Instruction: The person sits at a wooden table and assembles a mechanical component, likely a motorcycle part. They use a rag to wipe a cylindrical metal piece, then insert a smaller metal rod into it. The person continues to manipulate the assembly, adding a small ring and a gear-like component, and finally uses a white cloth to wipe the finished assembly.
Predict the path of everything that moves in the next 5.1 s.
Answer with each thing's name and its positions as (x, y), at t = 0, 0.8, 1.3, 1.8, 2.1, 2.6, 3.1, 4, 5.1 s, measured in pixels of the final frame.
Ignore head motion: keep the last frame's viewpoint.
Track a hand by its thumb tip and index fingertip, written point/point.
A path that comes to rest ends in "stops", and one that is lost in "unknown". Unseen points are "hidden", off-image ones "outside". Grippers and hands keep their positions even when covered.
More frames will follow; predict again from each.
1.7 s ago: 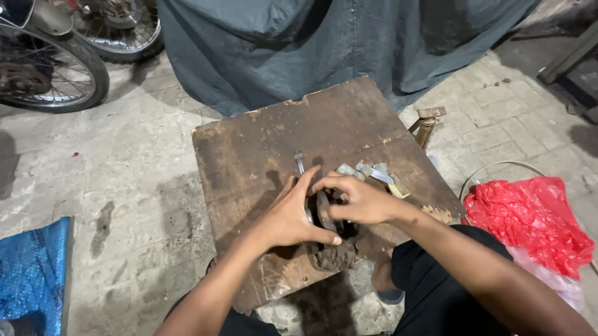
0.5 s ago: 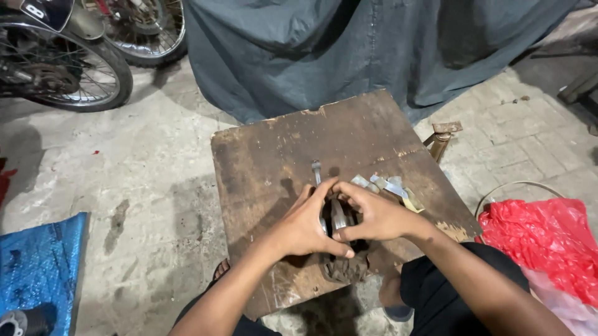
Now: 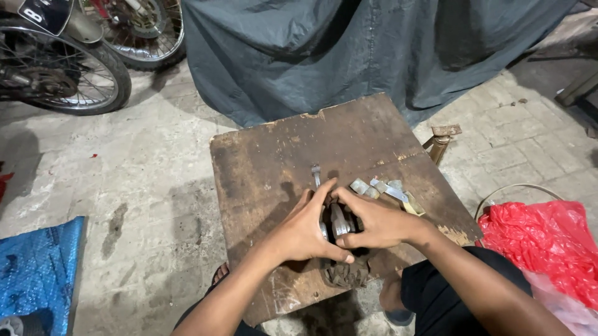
metal crankshaft with connecting rod: (336, 222) (339, 224) (338, 221) (337, 220) (338, 223) (337, 220) (339, 225) (338, 225) (338, 235)
left hand: (354, 260)/(335, 179) (355, 259)/(336, 179) (353, 258)/(337, 179) (353, 258)/(336, 180) (354, 258)/(336, 182) (353, 257)/(335, 183) (352, 260)/(337, 183) (352, 264)/(337, 177) (340, 263)/(342, 183)
right hand: (342, 245)/(335, 208) (339, 241)/(335, 211) (338, 240)/(334, 213) (338, 238)/(334, 212) (347, 238)/(332, 208) (338, 231)/(335, 212) (339, 219)/(330, 207) (338, 234)/(331, 210) (335, 225)/(333, 211)

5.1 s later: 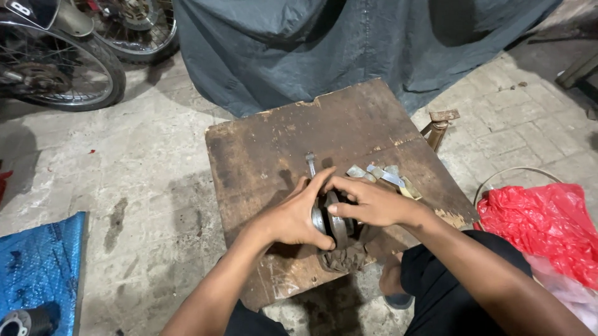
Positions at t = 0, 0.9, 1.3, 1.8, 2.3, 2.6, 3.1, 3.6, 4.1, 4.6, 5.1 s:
left hand: (334, 247)/(335, 168) (332, 247)/(336, 174) (334, 247)/(337, 175) (336, 247)/(341, 177) (335, 246)/(341, 179) (331, 247)/(338, 179) (331, 247)/(339, 181) (330, 247)/(337, 182) (328, 249)/(335, 183) (333, 247)/(331, 173) (331, 244)/(326, 174)
right hand: (329, 210)/(328, 196) (336, 227)/(322, 192) (336, 226)/(323, 189) (340, 242)/(324, 190) (339, 239)/(324, 189) (335, 216)/(324, 190) (336, 238)/(321, 192) (335, 233)/(321, 192) (333, 214)/(324, 191) (329, 206)/(329, 192) (337, 200)/(341, 199)

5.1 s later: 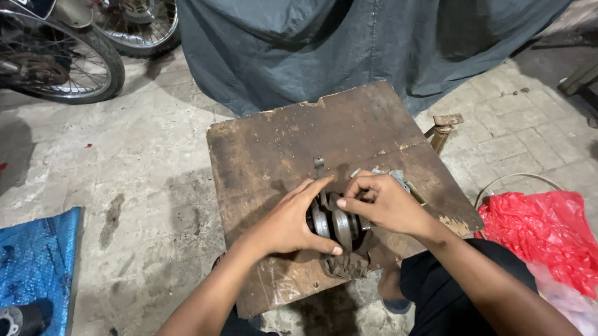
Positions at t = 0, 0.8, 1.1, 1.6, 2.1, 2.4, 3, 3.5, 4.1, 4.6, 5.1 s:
small dark piece of sandpaper: (335, 200) (348, 196) (366, 189) (361, 208) (367, 210) (368, 214) hidden hidden hidden hidden hidden
left hand: (337, 251)/(331, 179) (318, 188)/(329, 178) (318, 185)/(323, 188) (358, 255)/(351, 198) (350, 250)/(348, 194) (351, 251)/(348, 195) (351, 247)/(347, 193) stops
right hand: (342, 205)/(346, 204) (355, 197)/(363, 202) (369, 192)/(373, 193) (368, 212)/(364, 211) (376, 214)/(369, 211) (379, 217)/(372, 214) (374, 219)/(376, 225) (370, 212)/(376, 222) (368, 216)/(377, 225) (370, 211)/(375, 216) (377, 213)/(380, 221)

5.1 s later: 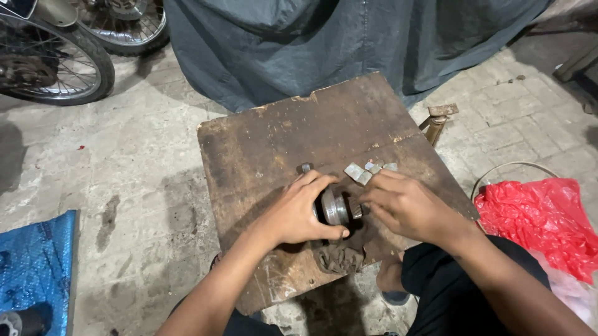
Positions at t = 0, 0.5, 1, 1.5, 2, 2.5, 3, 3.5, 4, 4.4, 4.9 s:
small dark piece of sandpaper: hidden hidden hidden hidden hidden hidden (343, 206) (339, 202) (378, 180) (406, 165) (406, 186)
left hand: (343, 235)/(337, 185) (341, 234)/(337, 188) (342, 235)/(337, 187) (341, 233)/(337, 186) (341, 233)/(335, 188) (341, 231)/(336, 184) (339, 243)/(337, 184) (341, 246)/(335, 188) (342, 240)/(335, 189) (357, 222)/(353, 208) (358, 218)/(357, 200)
right hand: (369, 202)/(372, 209) (362, 209)/(374, 214) (364, 204)/(376, 209) (369, 208)/(383, 211) (359, 217)/(376, 219) (369, 201)/(381, 206) (354, 217)/(352, 211) (345, 208)/(341, 206) (378, 196)/(378, 194) (410, 165)/(410, 165) (411, 194)/(407, 185)

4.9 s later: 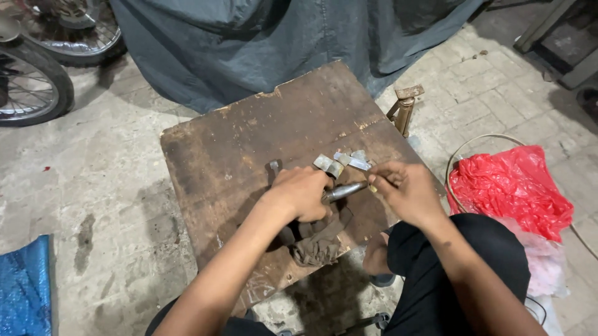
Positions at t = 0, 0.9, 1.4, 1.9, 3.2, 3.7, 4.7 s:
metal crankshaft with connecting rod: (308, 205) (309, 211) (308, 214) (307, 215) (311, 212) (313, 213) (293, 223)
small dark piece of sandpaper: (368, 175) (360, 182) (357, 183) (367, 191) (362, 184) (373, 168) (330, 196)
left hand: (323, 212)/(323, 195) (345, 212)/(341, 201) (343, 208)/(339, 197) (340, 212)/(337, 201) (344, 203)/(337, 200) (343, 211)/(340, 197) (306, 201)/(312, 181)
right hand: (374, 182)/(370, 174) (369, 187)/(364, 182) (365, 189)/(362, 182) (371, 198)/(365, 192) (364, 187)/(366, 186) (376, 174)/(376, 173) (332, 198)/(332, 192)

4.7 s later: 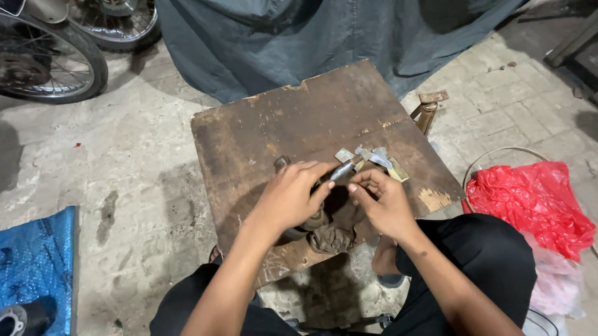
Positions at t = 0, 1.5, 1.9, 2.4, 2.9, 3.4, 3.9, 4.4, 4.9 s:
metal crankshaft with connecting rod: (313, 205) (305, 201) (306, 197) (309, 191) (305, 189) (303, 192) (305, 192) (306, 198) (306, 199)
small dark piece of sandpaper: (349, 185) hidden (339, 200) (357, 166) (353, 166) (350, 165) (353, 168) (359, 180) (332, 198)
left hand: (328, 184)/(334, 167) (313, 183)/(314, 181) (315, 185)/(315, 175) (333, 178)/(340, 150) (330, 179)/(341, 152) (327, 179)/(339, 157) (326, 192)/(339, 154) (313, 199)/(317, 177) (308, 200)/(318, 174)
right hand: (350, 187)/(350, 182) (332, 217)/(320, 214) (345, 206)/(342, 201) (361, 171)/(364, 165) (357, 172)/(357, 164) (353, 171)/(352, 161) (355, 175)/(356, 167) (366, 189)/(364, 181) (338, 205)/(339, 200)

